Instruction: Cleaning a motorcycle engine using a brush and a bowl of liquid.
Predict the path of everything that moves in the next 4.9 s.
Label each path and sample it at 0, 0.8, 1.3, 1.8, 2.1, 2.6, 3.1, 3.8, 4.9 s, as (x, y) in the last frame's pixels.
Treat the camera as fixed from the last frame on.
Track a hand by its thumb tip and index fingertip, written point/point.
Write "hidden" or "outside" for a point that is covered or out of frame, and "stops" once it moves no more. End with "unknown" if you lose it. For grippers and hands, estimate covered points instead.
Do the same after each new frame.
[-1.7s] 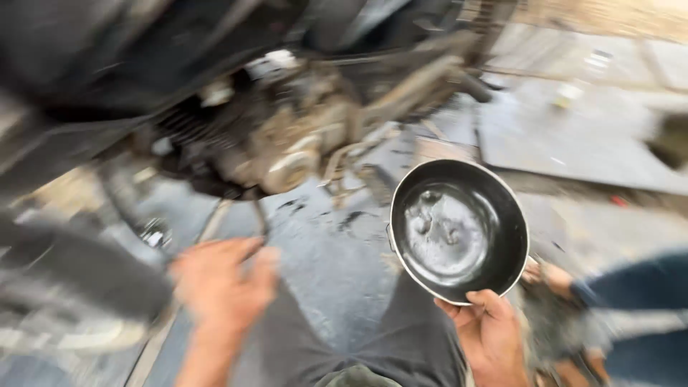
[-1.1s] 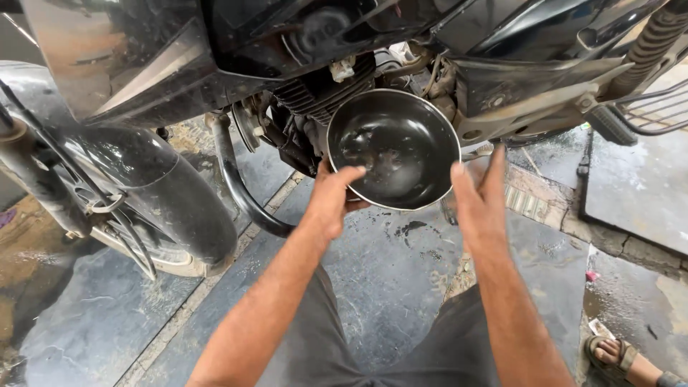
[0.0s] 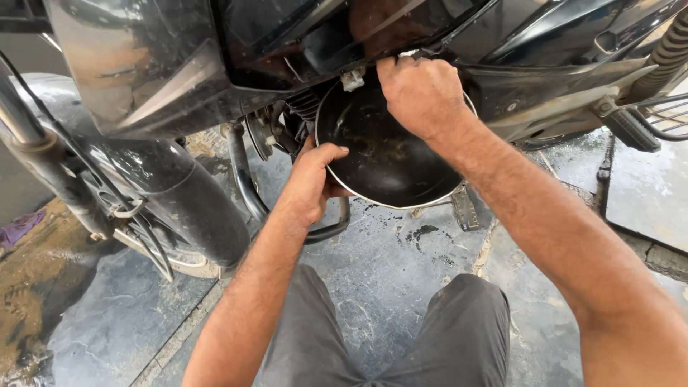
black metal pan with silver rim: (394, 142) (390, 138) (388, 141) (390, 135) (399, 134) (413, 130) (409, 132) (412, 133) (405, 132)
grey rubber fuel hose: hidden (417, 88) (388, 66) (387, 68) (386, 70) (385, 73) (391, 68) (388, 75) (388, 75)
left hand: (342, 153)/(338, 130) (332, 147)/(336, 140) (332, 148)/(330, 134) (338, 142)/(334, 129) (342, 144)/(335, 130) (337, 139)/(354, 146) (337, 138)/(346, 135) (351, 140)/(350, 130) (346, 133)/(341, 122)
right hand: (397, 77)/(396, 72) (437, 116)/(418, 106) (413, 101)/(387, 76) (365, 100)/(370, 84) (331, 97)/(354, 80) (339, 105)/(343, 101) (332, 81)/(343, 91) (494, 140)/(505, 136) (386, 106)/(386, 87)

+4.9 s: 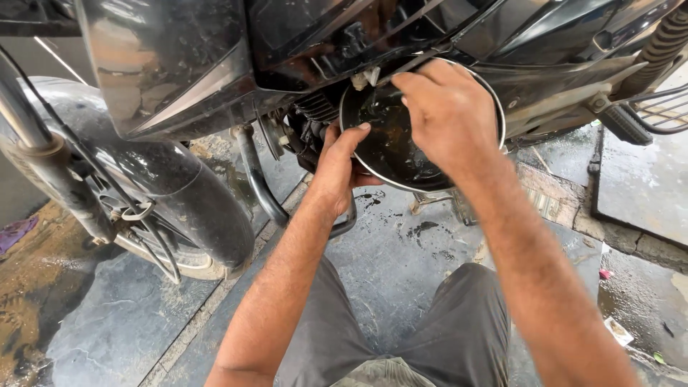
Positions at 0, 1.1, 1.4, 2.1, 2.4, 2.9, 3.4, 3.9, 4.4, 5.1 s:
right hand: (406, 98)/(407, 79) (399, 62)/(394, 58) (405, 64)/(396, 61) (417, 72)/(411, 71) (427, 72)/(419, 69) (430, 69)/(417, 67) (422, 65)/(412, 64) (413, 83)/(415, 68) (415, 81)/(418, 67) (455, 65)/(454, 57)

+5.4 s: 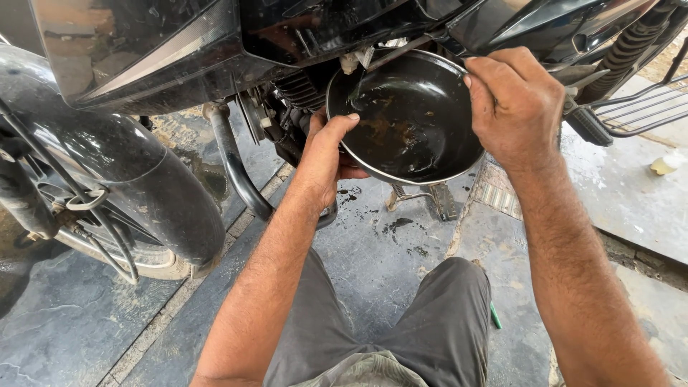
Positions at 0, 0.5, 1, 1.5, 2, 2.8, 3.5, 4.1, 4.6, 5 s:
black metal pan with silver rim: (406, 116) (407, 115) (393, 120) (408, 111) (408, 116) (406, 114) (404, 116) stops
left hand: (350, 117)/(333, 107) (353, 117)/(347, 107) (353, 117)/(366, 116) (354, 116)/(347, 105) (353, 117)/(336, 107) (349, 116)/(337, 106) (346, 116)/(334, 108) (346, 117)/(331, 109) (343, 116)/(327, 108) (341, 119)/(326, 110)
right hand: (474, 73)/(473, 70) (492, 190)/(494, 185) (351, 283)/(343, 269) (359, 277)/(353, 262) stops

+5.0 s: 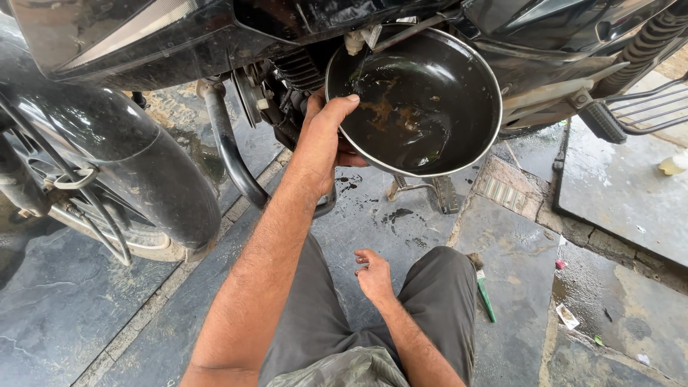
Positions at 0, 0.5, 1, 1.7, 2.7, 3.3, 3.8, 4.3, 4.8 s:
left hand: (350, 98)/(333, 89) (350, 100)/(334, 90) (350, 101)/(333, 91) (352, 99)/(336, 88) (350, 97)/(348, 98) (349, 97)/(347, 97) stops

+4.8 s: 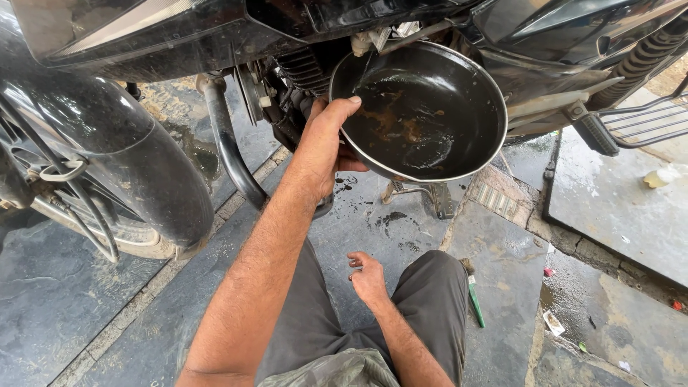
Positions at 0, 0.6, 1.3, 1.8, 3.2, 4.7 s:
left hand: (351, 102)/(343, 97) (349, 101)/(342, 98) (353, 98)/(349, 96) (349, 92)/(353, 96) (352, 91)/(354, 89) (352, 90)/(352, 90)
right hand: (358, 274)/(349, 255) (357, 275)/(348, 256) (370, 270)/(364, 249) (375, 270)/(368, 251) stops

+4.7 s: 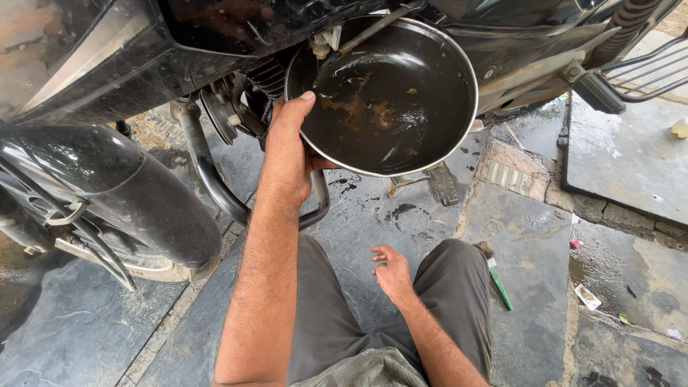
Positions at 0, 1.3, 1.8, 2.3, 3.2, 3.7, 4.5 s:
black metal pan with silver rim: (382, 95) (353, 111) hidden hidden (374, 103) (377, 108) (379, 99)
right hand: (381, 268)/(372, 249) (365, 276)/(364, 252) unknown

